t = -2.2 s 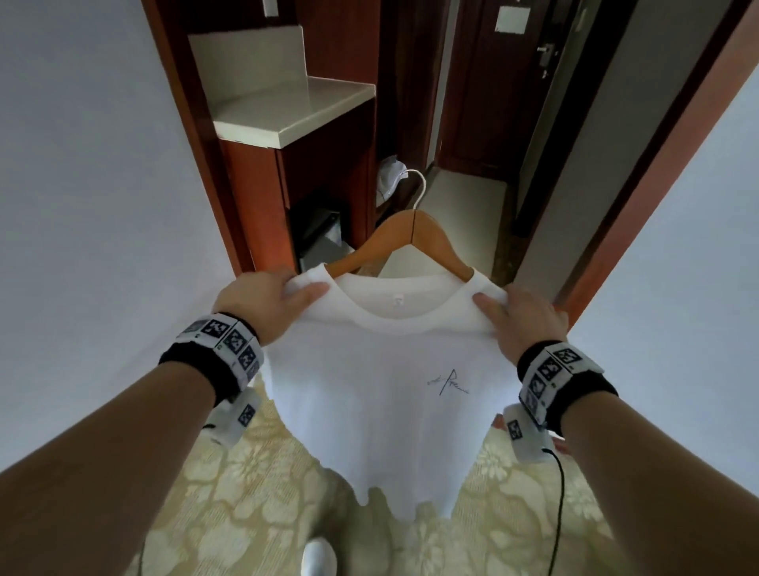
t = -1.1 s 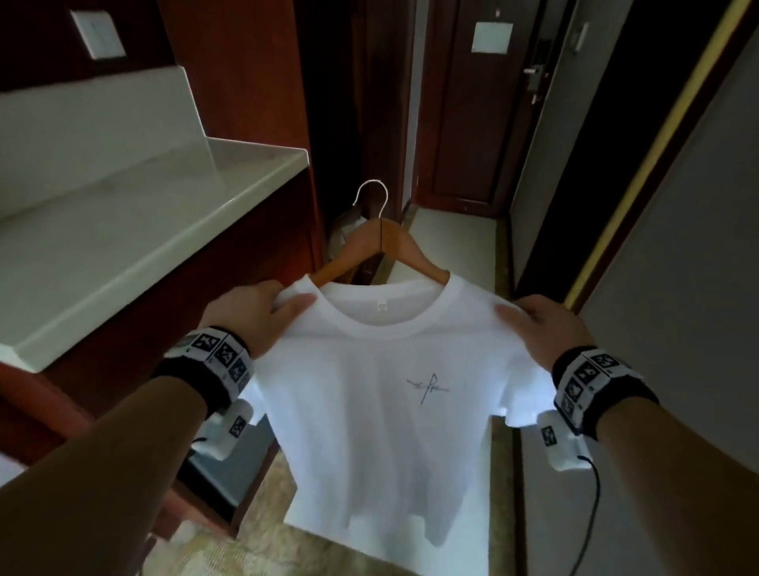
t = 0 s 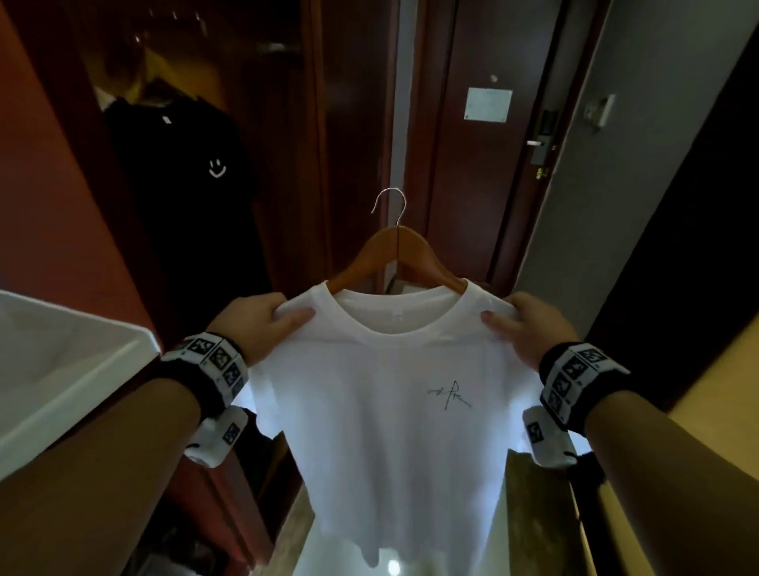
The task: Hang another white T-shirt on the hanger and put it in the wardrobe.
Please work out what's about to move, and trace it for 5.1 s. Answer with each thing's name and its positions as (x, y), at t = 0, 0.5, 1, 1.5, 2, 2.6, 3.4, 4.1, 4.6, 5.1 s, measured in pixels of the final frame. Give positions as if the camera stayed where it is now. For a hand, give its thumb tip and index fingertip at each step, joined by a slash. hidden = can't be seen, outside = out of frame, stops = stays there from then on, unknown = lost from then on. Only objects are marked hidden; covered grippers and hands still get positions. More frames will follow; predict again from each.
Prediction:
white T-shirt: (397, 422) (358, 280) (292, 203) (250, 169) (227, 157) (231, 150) (245, 135) (238, 156) (223, 173) (216, 173)
wooden hanger: (396, 249) (336, 156) (270, 95) (214, 67) (181, 52) (172, 45) (171, 33) (171, 58) (164, 65) (160, 65)
left hand: (311, 310)/(291, 326) (276, 205)/(254, 220) (226, 136)/(209, 154) (185, 99)/(154, 115) (158, 90)/(130, 105) (166, 92)/(137, 111) (184, 102)/(182, 123) (174, 117)/(167, 138) (143, 111)/(118, 125) (136, 105)/(104, 122)
right hand: (481, 313)/(497, 320) (401, 197)/(414, 205) (331, 132)/(342, 140) (267, 105)/(272, 111) (230, 93)/(241, 101) (224, 79)/(225, 78) (220, 44)/(218, 34) (218, 78)/(217, 75) (214, 103)/(227, 109) (214, 109)/(225, 115)

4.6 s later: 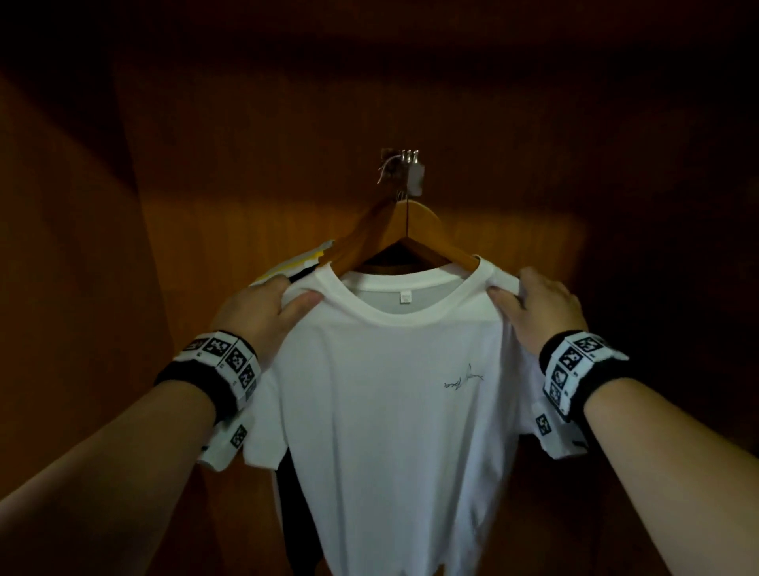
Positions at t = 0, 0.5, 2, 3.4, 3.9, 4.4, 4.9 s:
white T-shirt: (397, 422) (382, 416) (389, 427) (378, 403) (377, 407) (376, 427) (374, 424)
left hand: (317, 291)/(293, 297) (309, 282)/(283, 289) (250, 407)/(246, 427) (276, 497)/(242, 488) (236, 518)/(222, 529) (229, 322)/(211, 309) (303, 282)/(291, 250)
right hand: (493, 288)/(517, 303) (487, 298)/(511, 312) (515, 347)/(519, 364) (476, 511)/(490, 517) (516, 528)/(525, 533) (523, 341)/(521, 333) (453, 304)/(468, 263)

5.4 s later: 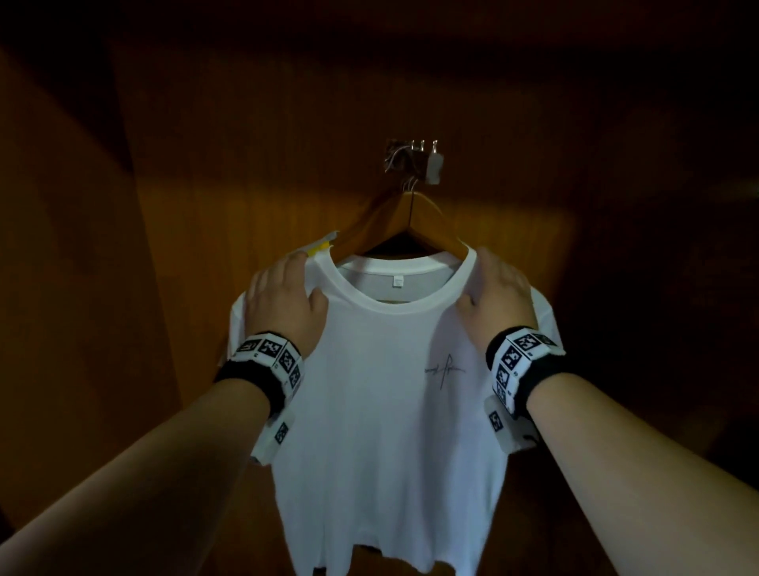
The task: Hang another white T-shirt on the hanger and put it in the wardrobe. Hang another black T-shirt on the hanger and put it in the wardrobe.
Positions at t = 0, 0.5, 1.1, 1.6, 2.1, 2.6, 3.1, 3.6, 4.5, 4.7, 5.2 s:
white T-shirt: (391, 404) (390, 407) (427, 468) (427, 468) hidden hidden hidden hidden hidden hidden hidden
left hand: (315, 289)/(300, 255) (318, 289)/(299, 253) (260, 351)/(190, 261) unknown
right hand: (466, 295)/(481, 249) (472, 306)/(488, 254) (396, 315)/(411, 251) outside unknown

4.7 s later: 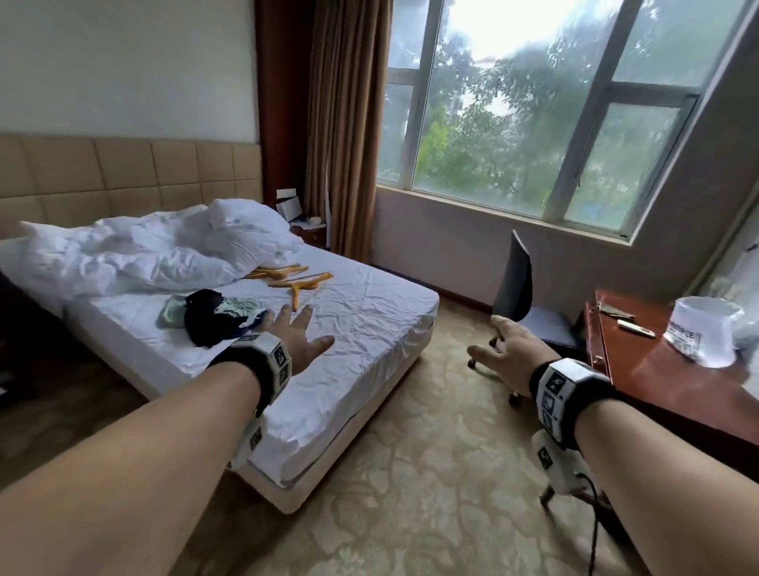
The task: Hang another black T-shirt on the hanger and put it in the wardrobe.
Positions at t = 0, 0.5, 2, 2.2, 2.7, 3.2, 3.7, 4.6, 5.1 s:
left hand: (334, 335)/(308, 305) (313, 267)/(289, 252) (191, 260)/(169, 265) (207, 282)/(190, 288) (233, 300)/(221, 304) (233, 296)/(222, 300) (242, 273)/(231, 273) (249, 276)/(235, 279) (233, 309)/(221, 316)
right hand: (467, 346)/(492, 315) (398, 269)/(412, 253) (238, 249)/(233, 243) (244, 276)/(238, 273) (261, 305)/(251, 309) (261, 306)/(255, 310) (265, 288)/(258, 291) (268, 276)/(261, 279) (245, 316)/(231, 322)

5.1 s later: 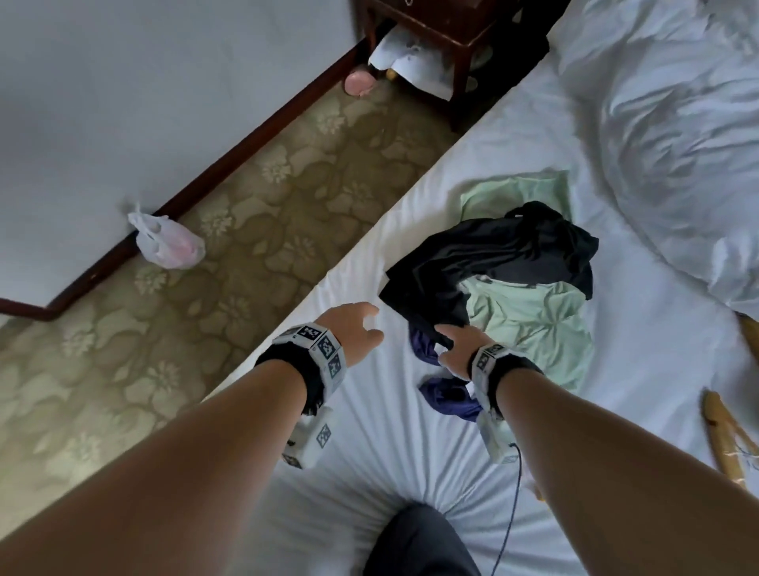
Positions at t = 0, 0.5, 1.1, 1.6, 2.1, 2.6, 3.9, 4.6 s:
black T-shirt: (474, 261) (473, 261) (446, 320) (337, 575) outside outside hidden outside
left hand: (376, 328)/(374, 303) (383, 313)/(381, 288) unknown
right hand: (439, 354)/(438, 323) (464, 308)/(462, 305) unknown

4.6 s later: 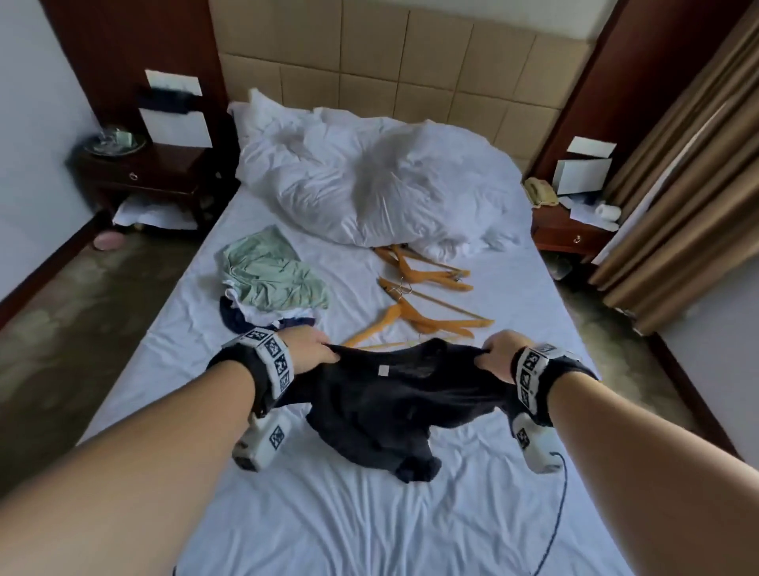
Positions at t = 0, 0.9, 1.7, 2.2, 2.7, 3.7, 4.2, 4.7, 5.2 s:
black T-shirt: (391, 398) (359, 368) (409, 368) (409, 365) (402, 357) (402, 343) (377, 351) (376, 407) (429, 475)
wooden hanger with metal clips: (417, 268) (417, 268) (417, 268) (417, 268) (417, 268) (434, 266) (418, 185) (435, 162) (496, 193)
left hand: (339, 356)/(327, 366) (341, 294)/(325, 313) (390, 327)/(380, 339) (392, 322)/(383, 339) (377, 302)/(370, 319) (386, 271)/(376, 285) (358, 242)/(348, 246) (383, 278)/(362, 298) (474, 346)/(446, 360)
right hand: (473, 362)/(487, 371) (434, 324)/(428, 321) (443, 332)/(447, 338) (449, 336)/(448, 328) (412, 297)/(408, 288) (454, 225)/(456, 235) (494, 158)/(484, 169) (594, 141)/(578, 159) (729, 175)/(707, 197)

